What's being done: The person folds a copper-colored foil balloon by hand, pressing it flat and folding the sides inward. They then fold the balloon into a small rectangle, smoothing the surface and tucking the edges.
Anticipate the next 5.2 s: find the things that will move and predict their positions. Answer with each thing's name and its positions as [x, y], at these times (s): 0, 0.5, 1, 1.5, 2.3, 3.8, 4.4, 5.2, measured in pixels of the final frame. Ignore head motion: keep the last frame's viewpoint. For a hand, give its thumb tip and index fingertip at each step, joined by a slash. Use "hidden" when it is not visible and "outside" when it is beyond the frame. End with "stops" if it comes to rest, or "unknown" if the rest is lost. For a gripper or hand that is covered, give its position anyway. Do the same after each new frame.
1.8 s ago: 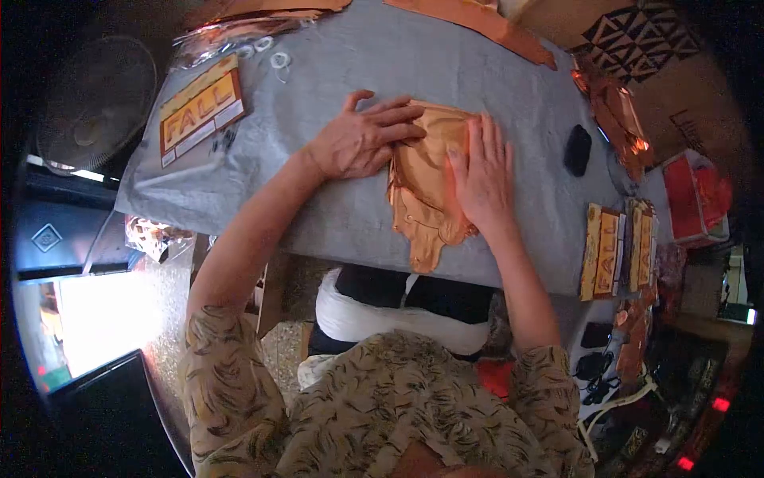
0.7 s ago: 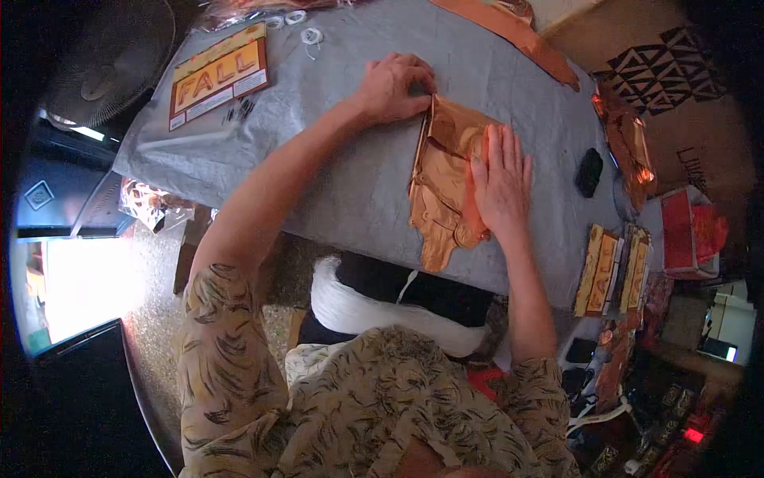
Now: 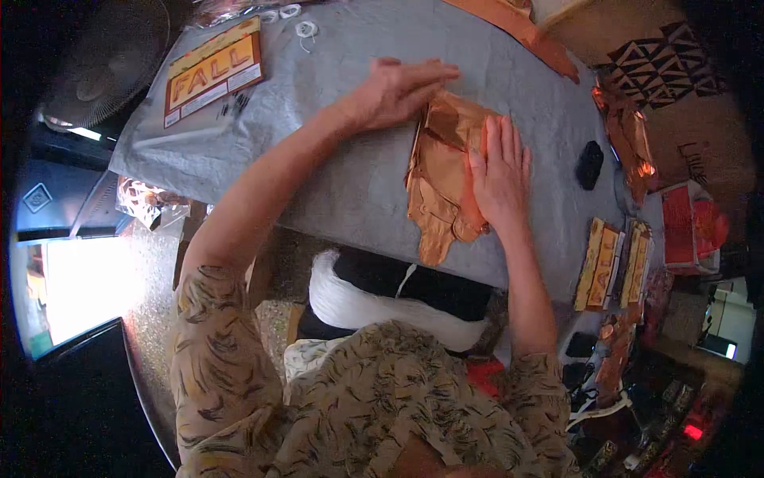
left hand: [437, 91]/[452, 78] [434, 135]/[459, 114] [427, 125]/[449, 93] [411, 138]/[417, 94] [418, 133]/[416, 76] [415, 179]/[422, 164] [417, 164]/[421, 132] [412, 162]/[438, 122]

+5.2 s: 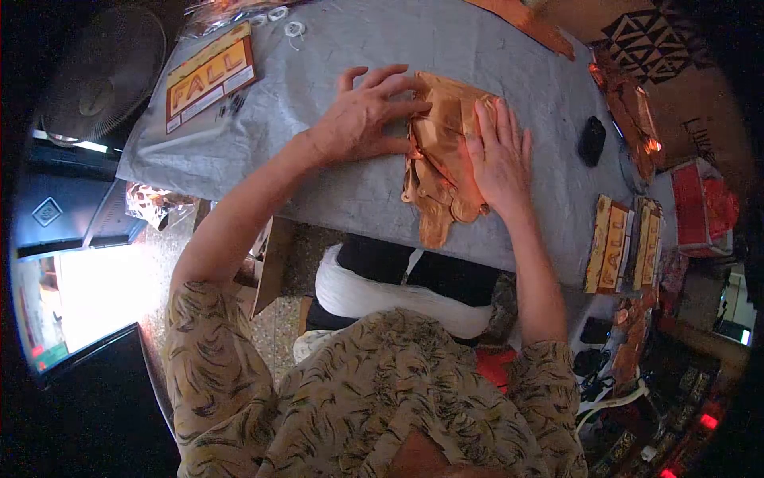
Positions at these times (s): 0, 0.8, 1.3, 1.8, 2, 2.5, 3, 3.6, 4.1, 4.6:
left hand: [405, 146]/[427, 105] [404, 152]/[431, 85] [399, 146]/[426, 80] [426, 98]/[402, 91] [430, 103]/[404, 94] [428, 100]/[414, 82] [434, 97]/[431, 78] [433, 97]/[428, 76] stops

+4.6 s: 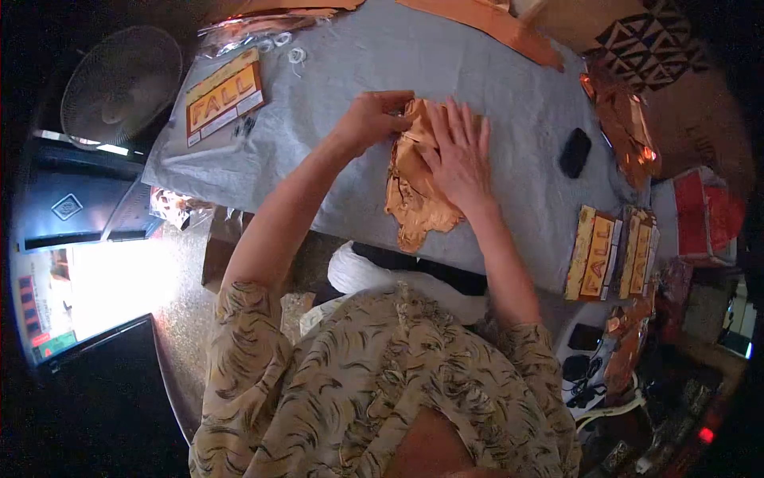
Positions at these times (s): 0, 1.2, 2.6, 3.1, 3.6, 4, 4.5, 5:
left hand: [413, 123]/[411, 97] [390, 148]/[396, 122] [395, 163]/[406, 131] [392, 161]/[402, 136] [404, 121]/[397, 113] [407, 119]/[399, 110] [406, 110]/[397, 103] [401, 120]/[390, 114]
right hand: [419, 146]/[432, 105] [415, 152]/[417, 114] [416, 151]/[414, 115] [417, 151]/[412, 119] stops

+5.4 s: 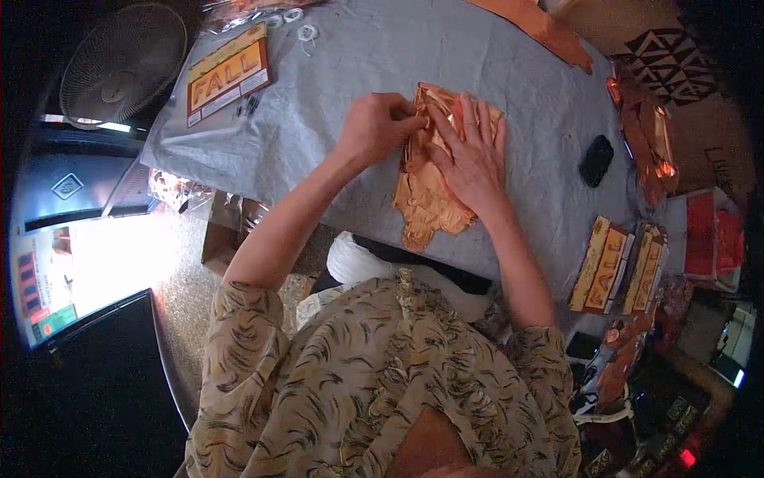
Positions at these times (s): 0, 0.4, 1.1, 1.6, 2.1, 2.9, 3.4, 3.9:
left hand: [424, 120]/[409, 113] [415, 118]/[406, 104] [415, 122]/[421, 94] [418, 122]/[421, 101] [431, 89]/[417, 73] [419, 132]/[434, 100] [413, 120]/[421, 74] [406, 98]/[426, 79]

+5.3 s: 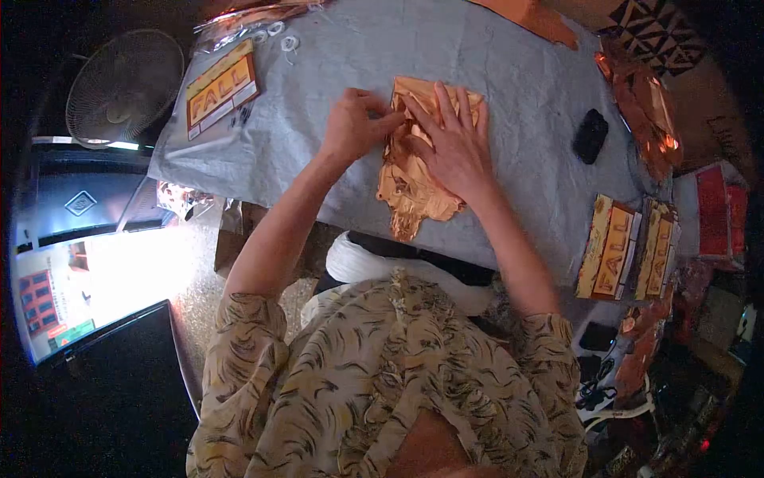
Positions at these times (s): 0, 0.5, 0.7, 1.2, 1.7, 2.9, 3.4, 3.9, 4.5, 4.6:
left hand: [399, 116]/[384, 110] [397, 113]/[382, 117] [399, 113]/[385, 119] [395, 115]/[388, 123] [396, 125]/[366, 135] [375, 119]/[378, 107] [399, 116]/[378, 113] [390, 113]/[377, 110] [394, 116]/[382, 111] [393, 116]/[389, 114]

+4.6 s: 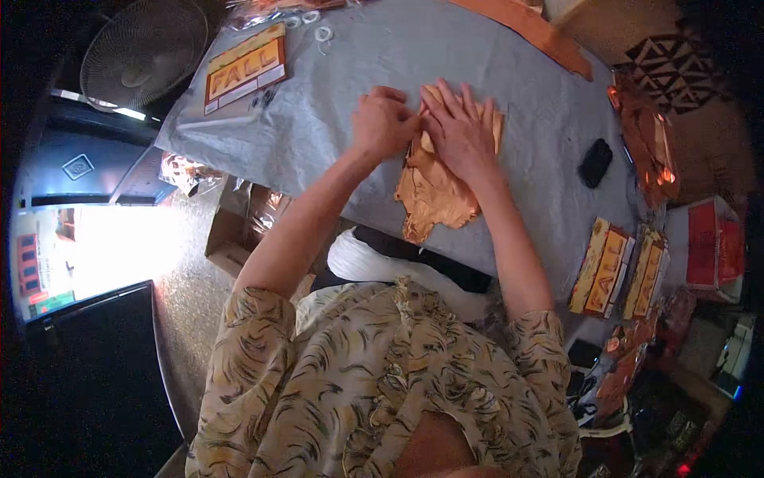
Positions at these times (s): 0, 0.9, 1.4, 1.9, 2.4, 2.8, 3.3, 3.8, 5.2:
left hand: [418, 120]/[414, 118] [410, 128]/[398, 120] [400, 163]/[402, 129] [399, 164]/[420, 159] [405, 165]/[421, 158] [401, 158]/[419, 153] [393, 163]/[411, 163] [396, 172]/[414, 160] [420, 120]/[406, 118]
right hand: [425, 119]/[424, 88] [422, 119]/[422, 86] [422, 116]/[423, 85] [422, 118]/[427, 85] [497, 204]/[498, 178] [484, 203]/[475, 182] [487, 200]/[475, 179] [485, 204]/[478, 179] [481, 195]/[481, 180]

